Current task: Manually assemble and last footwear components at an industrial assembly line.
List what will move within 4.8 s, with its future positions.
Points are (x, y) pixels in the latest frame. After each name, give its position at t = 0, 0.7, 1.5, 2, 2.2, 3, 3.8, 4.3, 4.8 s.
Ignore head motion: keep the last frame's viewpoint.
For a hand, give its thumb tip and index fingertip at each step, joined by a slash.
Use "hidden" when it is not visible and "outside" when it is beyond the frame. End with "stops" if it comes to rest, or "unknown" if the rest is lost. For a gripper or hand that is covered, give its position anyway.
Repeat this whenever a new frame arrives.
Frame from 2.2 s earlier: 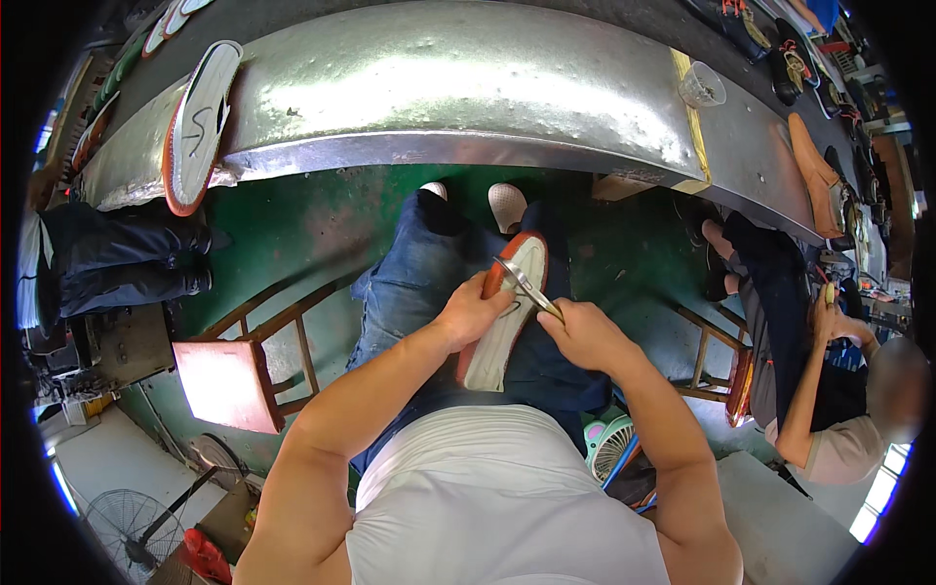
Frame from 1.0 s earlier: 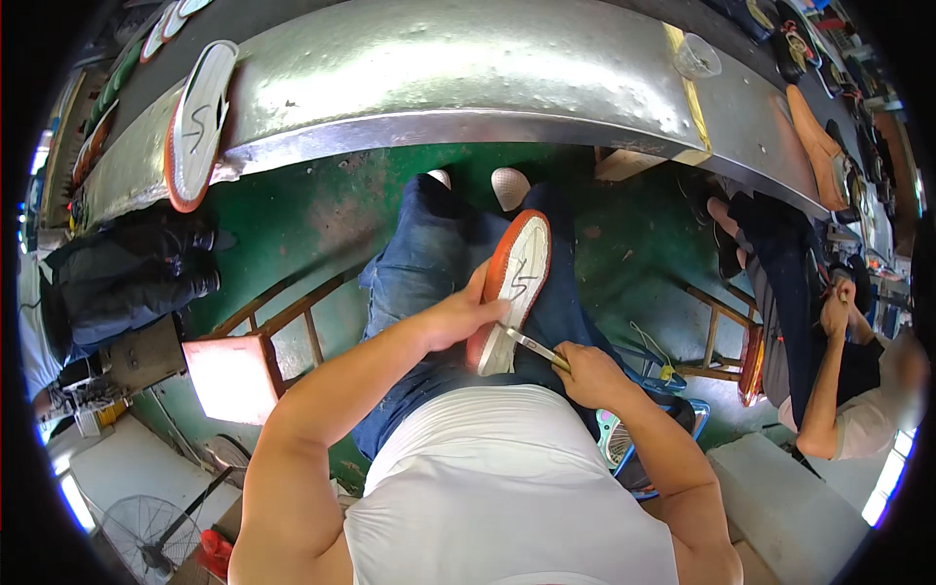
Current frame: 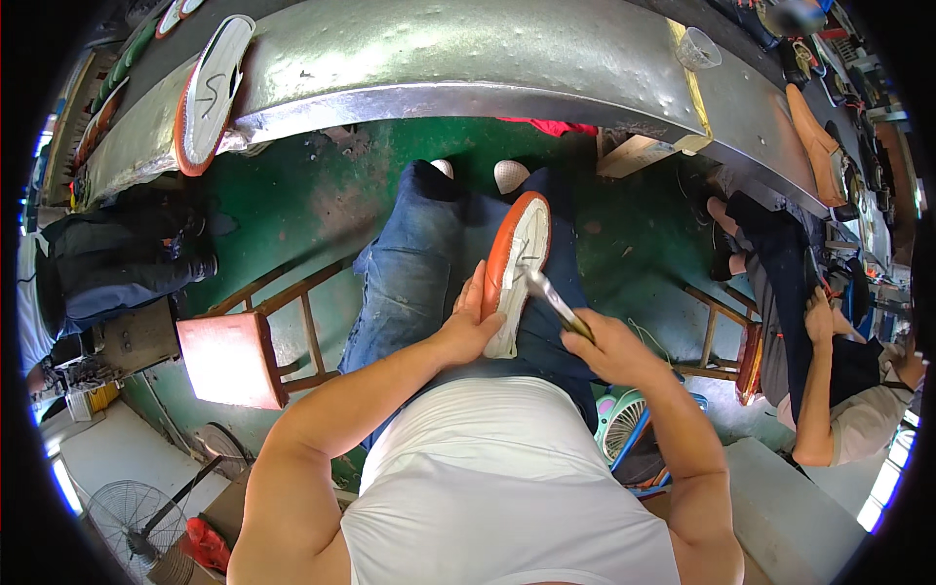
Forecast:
metal lasting pliers: (560, 306) (569, 286) (576, 279) (559, 289) (529, 297) (498, 261) (500, 207) (559, 219) (565, 211)
orange shoe on green last: (515, 273) outside outside stops
orange shoe on green last: (212, 95) (212, 95) (210, 104) (471, 274) (480, 279) (463, 275) (462, 269) (480, 269) (500, 270)
left hand: (504, 318)/(478, 268) outside (236, 33)/(237, 38) (473, 239)/(464, 193) (473, 244)/(474, 196) (451, 236)/(449, 200) (453, 225)/(449, 192) (476, 217)/(476, 185) (509, 223)/(507, 186)
right hand: (563, 351)/(564, 347) (571, 301)/(564, 315) (583, 287)/(567, 302) (557, 329)/(555, 312) (532, 342)/(527, 312) (505, 291)/(509, 273) (479, 277)/(511, 233) (527, 258)/(539, 238) (537, 248)/(540, 236)

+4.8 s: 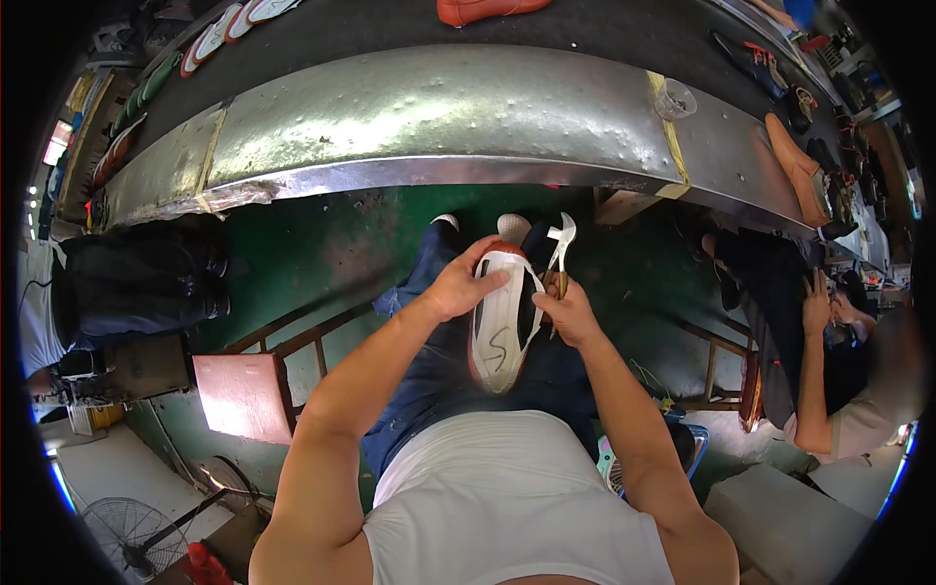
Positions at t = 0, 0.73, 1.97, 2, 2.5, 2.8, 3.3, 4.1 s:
metal lasting pliers: (559, 262) (534, 353) (539, 266) (538, 261) (523, 292) (562, 329) (574, 328) (526, 323)
orange shoe on green last: (500, 319) (511, 318) (501, 307) (503, 306) (503, 313) (511, 302) (497, 320) (502, 315)
left hand: (507, 276)/(505, 242) (495, 356)/(482, 301) (494, 313)/(491, 273) (495, 313)/(492, 273) (487, 336)/(465, 306) (485, 361)/(476, 295) (520, 279)/(503, 267) (493, 282)/(495, 271)
right hand: (534, 297)/(536, 286) (554, 371)/(549, 342) (542, 311)/(549, 307) (537, 304)/(545, 299) (531, 317)/(534, 313) (554, 358)/(555, 350) (569, 364)/(567, 350) (526, 351)/(533, 341)

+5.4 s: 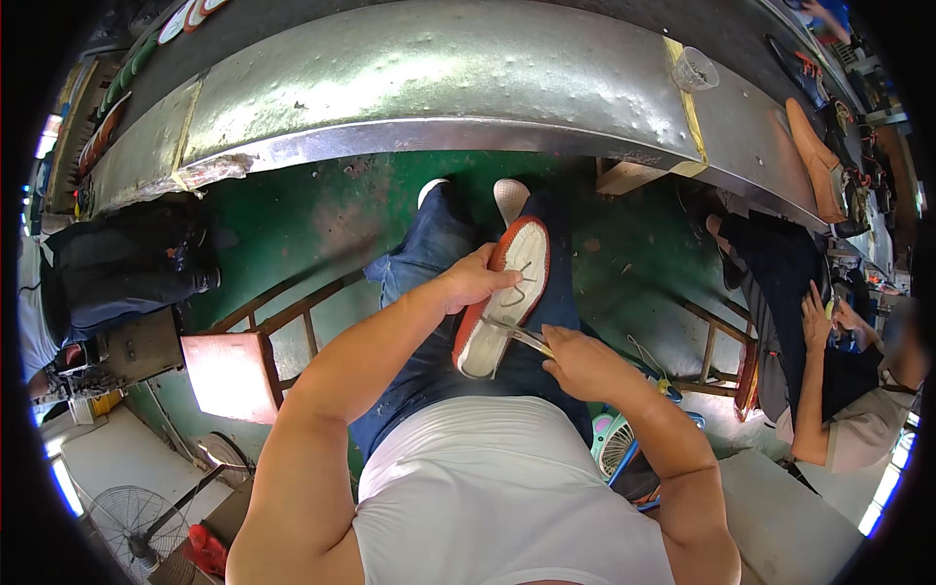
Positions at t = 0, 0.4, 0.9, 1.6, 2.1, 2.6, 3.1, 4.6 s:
metal lasting pliers: (525, 338) (529, 350) (524, 363) (550, 289) (580, 310) (583, 265) (477, 299) (460, 305)
orange shoe on green last: (502, 297) (501, 303) (506, 299) (504, 301) (487, 320) (493, 304) (419, 301) (376, 356)
left hand: (521, 277)/(512, 256) (513, 290)/(496, 251) (504, 312)/(484, 263) (506, 325)/(486, 258) (449, 255)/(497, 274) (521, 290)/(512, 211) (419, 265)/(410, 214) (418, 390)/(336, 297)
right hand: (545, 361)/(545, 326) (547, 377)/(550, 362) (557, 379)/(554, 361) (549, 302)/(550, 313) (588, 313)/(567, 322) (576, 291)/(568, 287) (470, 343)/(463, 312) (404, 351)/(393, 297)

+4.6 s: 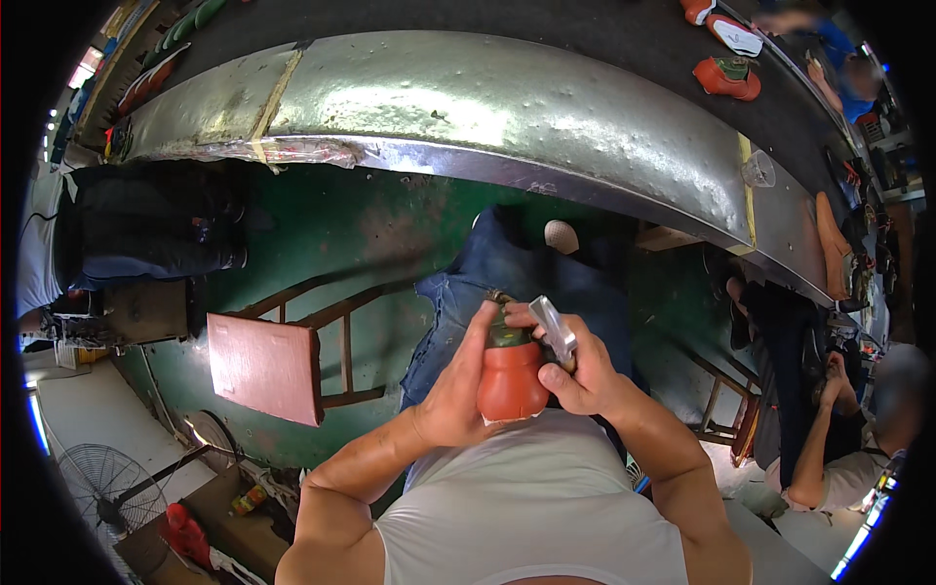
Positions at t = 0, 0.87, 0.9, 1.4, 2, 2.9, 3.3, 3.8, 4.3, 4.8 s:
metal lasting pliers: (557, 335) (695, 159) (705, 172) stops
orange shoe on green last: (510, 373) (545, 343) (549, 340) (571, 338) (578, 354) (567, 180) (614, 149) (736, 83) stops
left hand: (526, 406)/(484, 315) (551, 406)/(543, 305) (555, 405)/(550, 302) (588, 377)/(588, 296) (581, 409)/(565, 293) (537, 179)/(573, 164) (612, 140)/(589, 108) (504, 64)/(502, 50) outside outside
right hand: (540, 370)/(534, 322) (680, 194)/(702, 172) (690, 192)/(717, 158) (615, 303)/(567, 299) (609, 298)/(588, 321) (627, 314)/(605, 254) (643, 220)/(623, 194) (660, 124)/(676, 104) (673, 210)/(693, 178) (672, 203)/(691, 173)

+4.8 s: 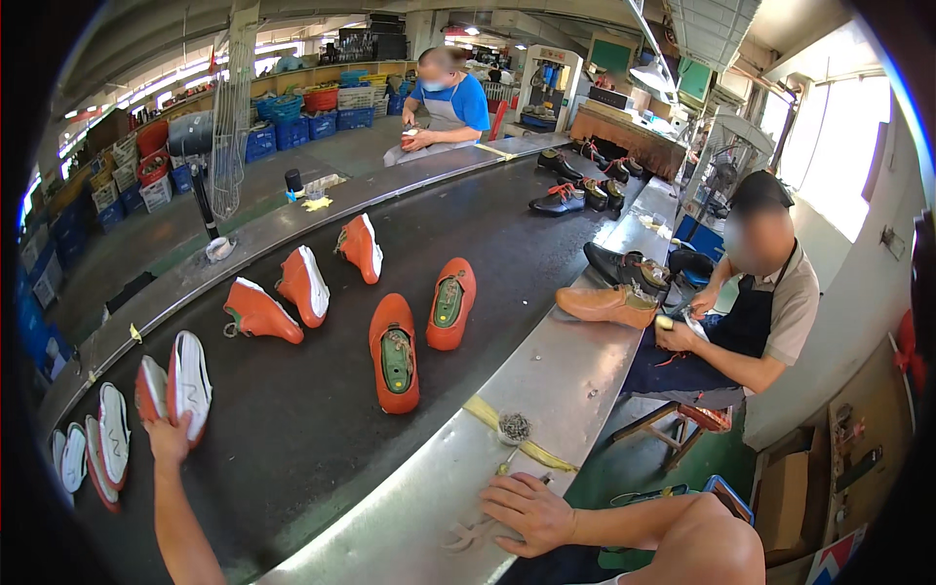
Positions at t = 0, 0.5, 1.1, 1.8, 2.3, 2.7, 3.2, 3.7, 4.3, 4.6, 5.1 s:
metal lasting pliers: (494, 518) (501, 518) (587, 574) outside outside outside outside outside outside outside (573, 584)
orange shoe with white insole: (189, 386) outside outside outside outside outside outside outside outside stops
orange shoe with white insole: (152, 392) outside outside stops
left hand: (185, 414)/(166, 424) outside outside outside outside outside outside outside outside outside outside
right hand: (499, 538)/(482, 505) (522, 541)/(500, 506) (594, 584)/(580, 581) outside outside outside outside outside/(605, 575) outside outside/(574, 581) (595, 578)/(590, 574)

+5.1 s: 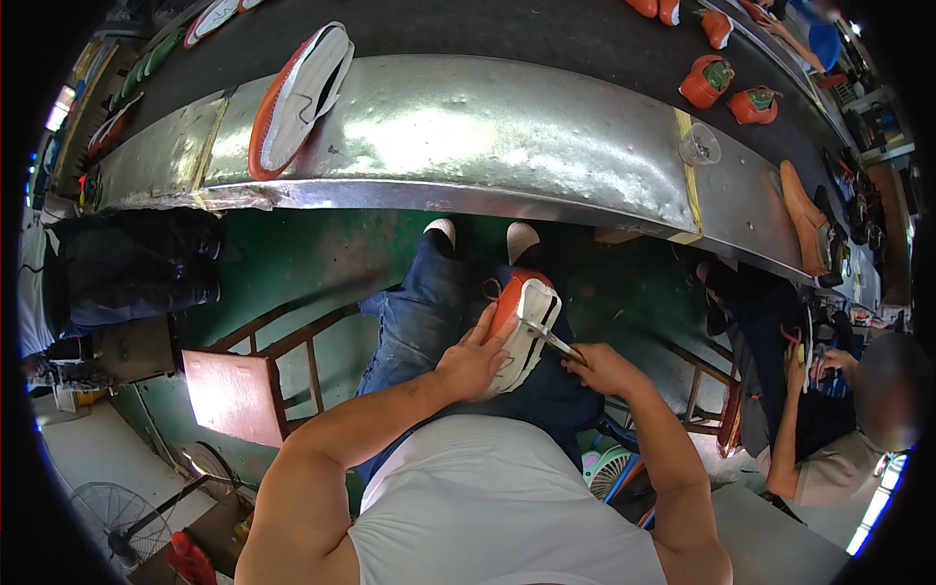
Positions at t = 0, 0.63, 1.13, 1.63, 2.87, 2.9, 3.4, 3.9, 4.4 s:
metal lasting pliers: (556, 342) (534, 322) (582, 367) (549, 360) (530, 348) (532, 345) (532, 345) (554, 349) (541, 306)
orange shoe with white insole: (519, 331) (509, 335) (497, 323) (492, 342) (491, 343) (492, 344) (499, 344) stops
left hand: (503, 355)/(511, 319) (490, 354)/(472, 321) (469, 353)/(511, 293) (473, 301)/(494, 323) (501, 323)/(495, 298) (503, 324)/(494, 297) (503, 333)/(497, 292) (507, 329)/(519, 301) (508, 337)/(514, 295)
right hand: (567, 367)/(567, 362) (539, 351)/(549, 344) (564, 390)/(564, 381) (557, 391)/(558, 368) (526, 380)/(525, 371) (530, 378)/(527, 369) (537, 368)/(525, 369) (559, 373)/(546, 378) (548, 323)/(551, 343)

